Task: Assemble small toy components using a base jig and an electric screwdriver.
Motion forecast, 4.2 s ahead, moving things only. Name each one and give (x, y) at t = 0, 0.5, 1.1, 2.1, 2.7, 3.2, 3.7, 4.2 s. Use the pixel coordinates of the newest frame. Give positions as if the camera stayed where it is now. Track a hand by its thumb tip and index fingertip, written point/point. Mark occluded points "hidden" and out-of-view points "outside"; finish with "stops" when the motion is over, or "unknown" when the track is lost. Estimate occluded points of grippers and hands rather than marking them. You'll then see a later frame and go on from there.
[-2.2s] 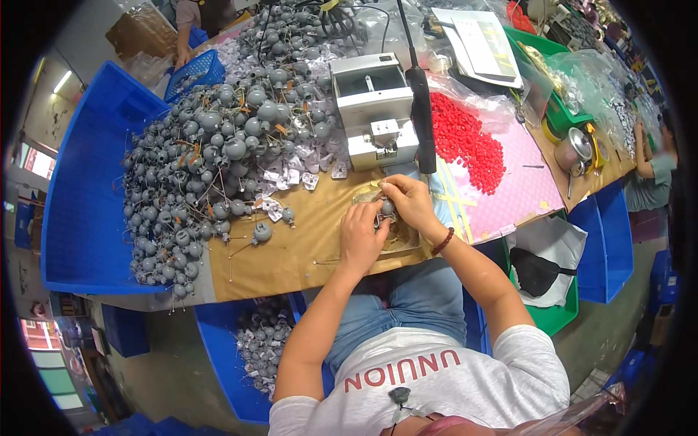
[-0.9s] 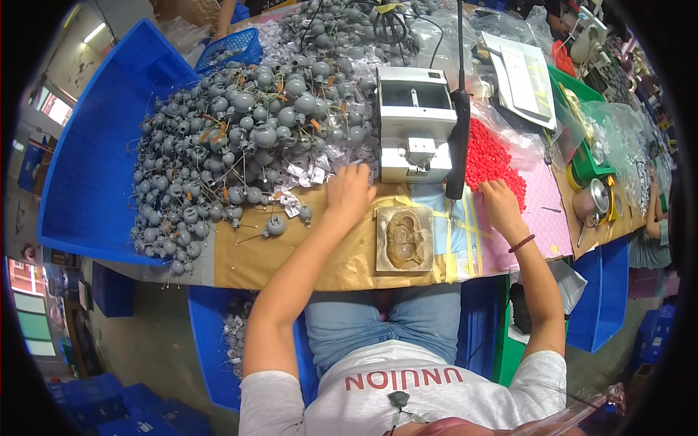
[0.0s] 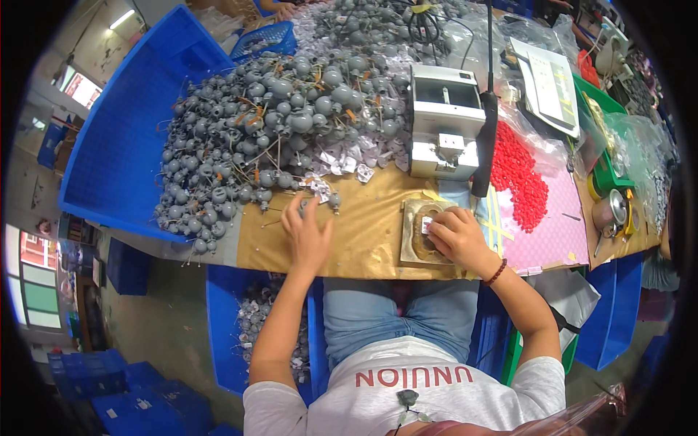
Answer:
black electric screwdriver: (485, 144) (485, 144) (485, 144) (485, 144) (485, 144) (485, 144) (485, 144) (528, 132)
gray wired ball toy part: (304, 207) (391, 271) (410, 268) (437, 223) (448, 221) (430, 221) stops
tiny red plastic insert: (455, 217) (426, 229) (429, 226) hidden hidden hidden hidden hidden
left hand: (327, 221)/(315, 198) (394, 283)/(403, 254) (418, 273)/(419, 257) (418, 251)/(431, 230) (418, 247)/(429, 229) (420, 243)/(425, 232) (427, 234)/(431, 215) (427, 233)/(430, 215)
right hand: (434, 237)/(433, 230) (419, 247)/(419, 211) (442, 241)/(436, 232) (473, 231)/(467, 219) (467, 223)/(464, 215) (433, 224)/(442, 220) (441, 220)/(448, 202) (495, 138)/(520, 119)

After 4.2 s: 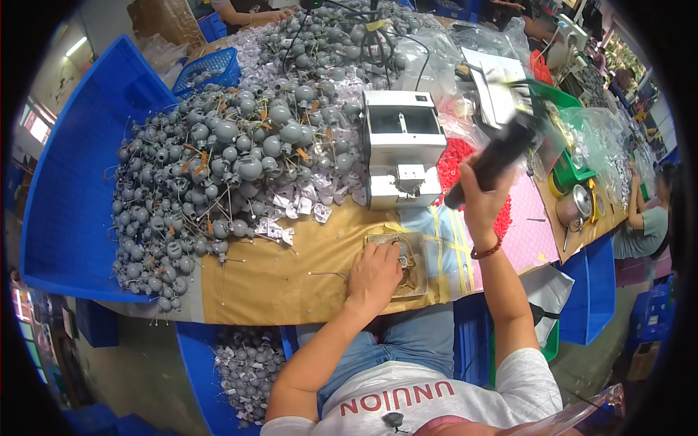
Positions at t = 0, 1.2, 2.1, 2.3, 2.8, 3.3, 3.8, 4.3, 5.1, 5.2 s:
black electric screwdriver: (496, 156) (455, 206) (450, 211) (470, 168) (447, 166) stops
gray wired ball toy part: (401, 259) (397, 254) (396, 252) (400, 252) (399, 254) (390, 282) hidden hidden hidden hidden
small white plastic base: (322, 213) (322, 213) (322, 213) (322, 213) (322, 213) (322, 213) (322, 213) (334, 242) (396, 260) (397, 259)
left hand: (397, 266)/(398, 248) (399, 265)/(394, 254) (398, 265)/(393, 249) (400, 265)/(395, 247) (397, 269)/(396, 253) (378, 301)/(382, 284) (327, 243)/(327, 229) (343, 253)/(343, 244) (274, 264)/(267, 255) (231, 254)/(223, 248)
right hand: (462, 165)/(487, 142) (403, 231)/(415, 216) (407, 234)/(416, 212) (448, 175)/(455, 169) (399, 229)/(399, 231) (400, 241)/(398, 237) (461, 209)/(463, 207) (468, 210)/(467, 207) (402, 267)/(404, 263) (401, 268)/(403, 263)

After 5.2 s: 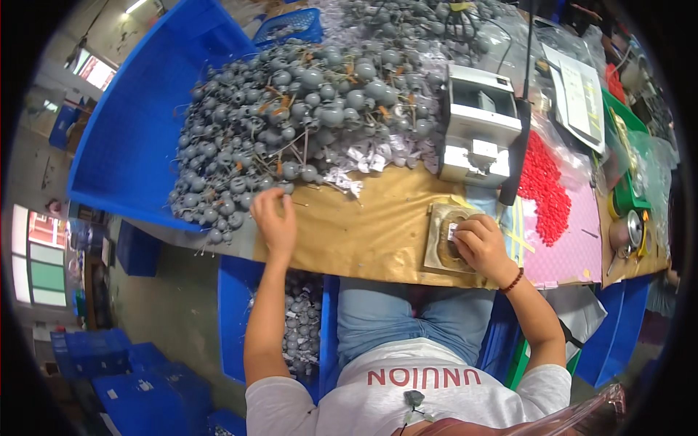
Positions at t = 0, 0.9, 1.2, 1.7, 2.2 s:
gray wired ball toy part: (289, 171) (356, 235) (437, 298) (432, 258) (437, 258)
left hand: (291, 200)/(285, 193) (354, 210)/(358, 208) (434, 264)/(443, 267) (438, 269)/(441, 245) (437, 266)/(446, 249)
right hand: (455, 242)/(458, 237) (470, 242)/(469, 232) (454, 268)/(451, 251) (461, 247)/(458, 240) (458, 250)/(454, 239)

